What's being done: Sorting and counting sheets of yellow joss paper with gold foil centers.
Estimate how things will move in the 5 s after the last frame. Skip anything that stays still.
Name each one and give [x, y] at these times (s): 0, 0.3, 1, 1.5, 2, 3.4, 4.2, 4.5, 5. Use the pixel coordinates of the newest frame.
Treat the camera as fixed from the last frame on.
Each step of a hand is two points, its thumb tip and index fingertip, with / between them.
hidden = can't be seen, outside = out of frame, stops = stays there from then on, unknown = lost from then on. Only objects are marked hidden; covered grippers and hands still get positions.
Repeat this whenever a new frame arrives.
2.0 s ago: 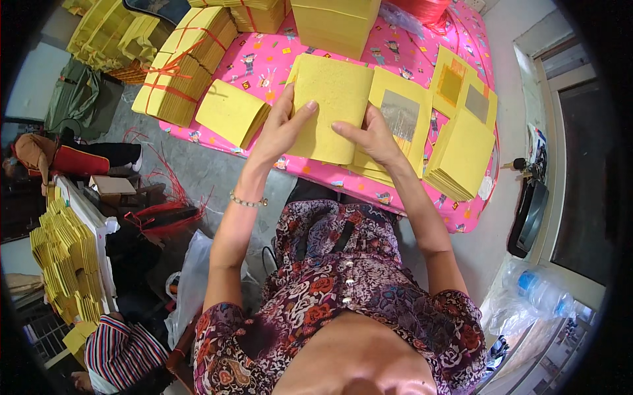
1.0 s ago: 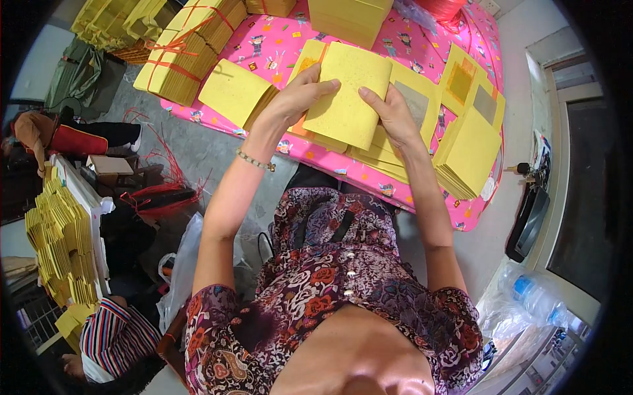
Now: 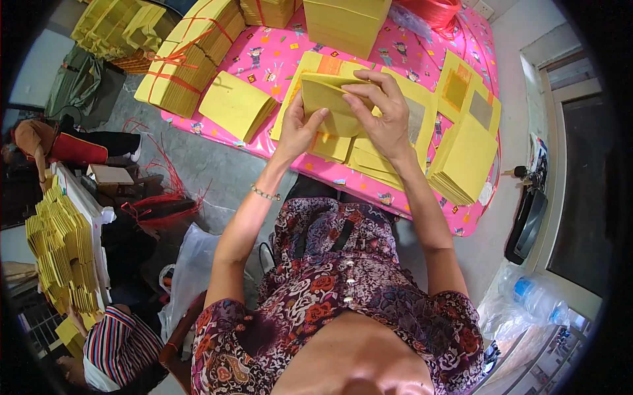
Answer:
folded bunch of yellow joss paper: [334, 103] [336, 103] [347, 102] [353, 107] [356, 110] [335, 118] [335, 108] [332, 100] [340, 133]
left hand: [328, 111]/[322, 85] [327, 110]/[321, 85] [341, 95]/[340, 81] [345, 95]/[344, 80] [344, 106]/[337, 79] [323, 112]/[323, 89] [321, 99]/[320, 86] [318, 95]/[318, 81] [330, 121]/[330, 99]
right hand: [350, 100]/[351, 90] [351, 96]/[354, 87] [361, 87]/[355, 85] [366, 94]/[362, 87] [369, 108]/[368, 93] [355, 121]/[355, 124] [354, 125]/[360, 139] [356, 131]/[358, 141] [371, 108]/[370, 122]

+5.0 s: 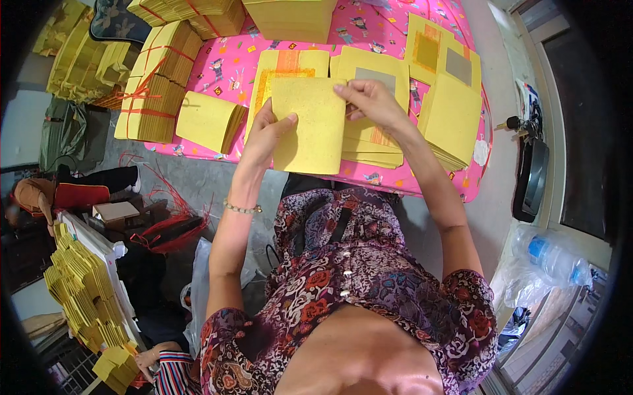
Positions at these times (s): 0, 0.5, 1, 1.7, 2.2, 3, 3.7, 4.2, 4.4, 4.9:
folded bunch of yellow joss paper: [309, 124] [265, 103] [198, 120] [207, 118] stops
folded bunch of yellow joss paper: [284, 69] [284, 69] [284, 69] [284, 69] [284, 69] [284, 69] [279, 100] [280, 96] [280, 89] [291, 93]
left hand: [296, 114]/[293, 93] [245, 104]/[242, 91] [184, 123]/[182, 117] [198, 121]/[188, 123] [200, 122]/[178, 127] [273, 147]/[271, 134] [269, 145]/[271, 131] [273, 140]/[277, 125] [267, 127]/[276, 115] [278, 122]/[284, 107]
right hand: [334, 91]/[339, 106] [312, 111]/[310, 110] [315, 131]/[316, 120] [318, 135]/[316, 124] [317, 141]/[316, 125] [313, 144]/[318, 139] [311, 137]/[320, 139] [310, 131]/[318, 129] [308, 123]/[314, 103] [308, 123]/[315, 74]

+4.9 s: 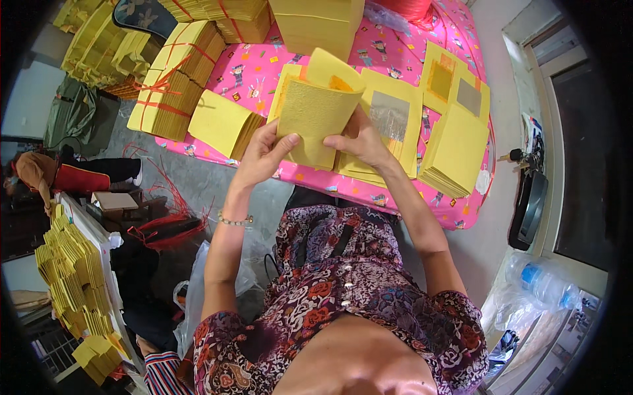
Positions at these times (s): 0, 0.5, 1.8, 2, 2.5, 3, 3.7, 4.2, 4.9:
folded bunch of yellow joss paper: [318, 111] [329, 120] [339, 123] [346, 118] [358, 129] [373, 123] [365, 128] [347, 139] [340, 123]
left hand: [296, 136]/[303, 122] [313, 120]/[302, 95] [327, 110]/[328, 95] [332, 111]/[330, 90] [348, 111]/[353, 105] [366, 105]/[366, 99] [355, 119]/[353, 100] [340, 124]/[337, 105] [330, 109]/[329, 96]
right hand: [325, 140]/[335, 93] [333, 139]/[332, 113] [350, 117]/[351, 99] [354, 118]/[358, 97] [370, 113]/[367, 104] [385, 108]/[383, 101] [390, 117]/[385, 109] [376, 131]/[368, 132] [361, 130]/[358, 137]

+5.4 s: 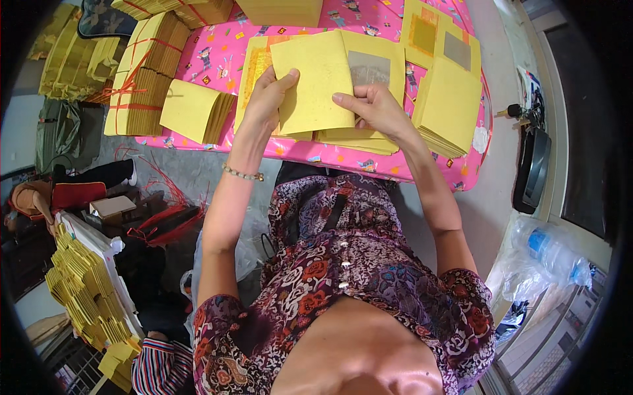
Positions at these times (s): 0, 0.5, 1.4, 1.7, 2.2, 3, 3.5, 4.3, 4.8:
folded bunch of yellow joss paper: [313, 83] [305, 73] [268, 110] [208, 117] [149, 118] [171, 114] [171, 114] [177, 113] [181, 113]
left hand: [297, 70]/[298, 63] [290, 65]/[288, 55] [280, 100]/[275, 80] [242, 106]/[238, 90] [172, 110]/[169, 108] [188, 112]/[181, 110] [190, 111]/[180, 112] [192, 111]/[171, 117] [191, 114]/[189, 103]
right hand: [335, 98]/[336, 108] [338, 100]/[337, 108] [325, 65]/[324, 77] [283, 81]/[288, 86] [203, 91]/[214, 85] [216, 93]/[225, 85] [218, 92]/[230, 85] [220, 94]/[227, 83] [235, 85]/[242, 75]

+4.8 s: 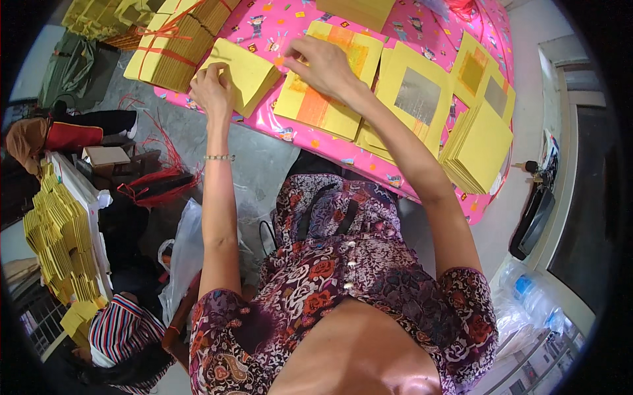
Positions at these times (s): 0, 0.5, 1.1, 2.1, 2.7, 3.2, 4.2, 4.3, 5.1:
folded bunch of yellow joss paper: [336, 71] [336, 71] [328, 72] [338, 61] [357, 83] [364, 91] [381, 94] [385, 95] [392, 109]
left hand: [221, 78]/[222, 66] [244, 70]/[237, 57] [297, 122]/[303, 105] [304, 88]/[307, 80] [334, 95]/[324, 71] [357, 87]/[351, 65] [374, 86]/[372, 67] [374, 93]/[372, 69] [383, 106]/[377, 76]
right hand: [285, 62]/[293, 54] [338, 136]/[346, 119] [340, 124]/[347, 123] [357, 94]/[381, 67] [358, 105]/[361, 74] [371, 101]/[374, 78] [388, 102]/[387, 83] [390, 105]/[391, 84] [403, 110]/[403, 90]

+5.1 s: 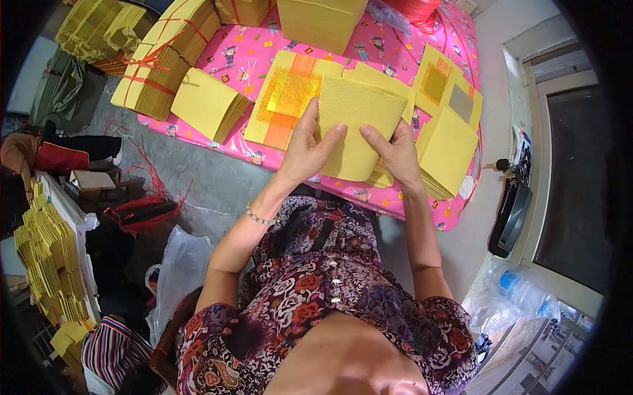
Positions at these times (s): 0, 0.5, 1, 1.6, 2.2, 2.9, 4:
folded bunch of yellow joss paper: [357, 128] [350, 126] [350, 125] [348, 121] [335, 129] [298, 115] [320, 119]
left hand: [345, 126]/[340, 99] [342, 118]/[337, 95] [343, 104]/[345, 98] [333, 116]/[329, 92] [322, 116]/[320, 92] [287, 113]/[283, 96] [308, 101]/[308, 92]
right hand: [365, 128]/[365, 109] [360, 119]/[356, 109] [366, 94]/[360, 89] [369, 110]/[367, 95] [358, 118]/[354, 103] [327, 124]/[323, 88] [339, 117]/[336, 126]

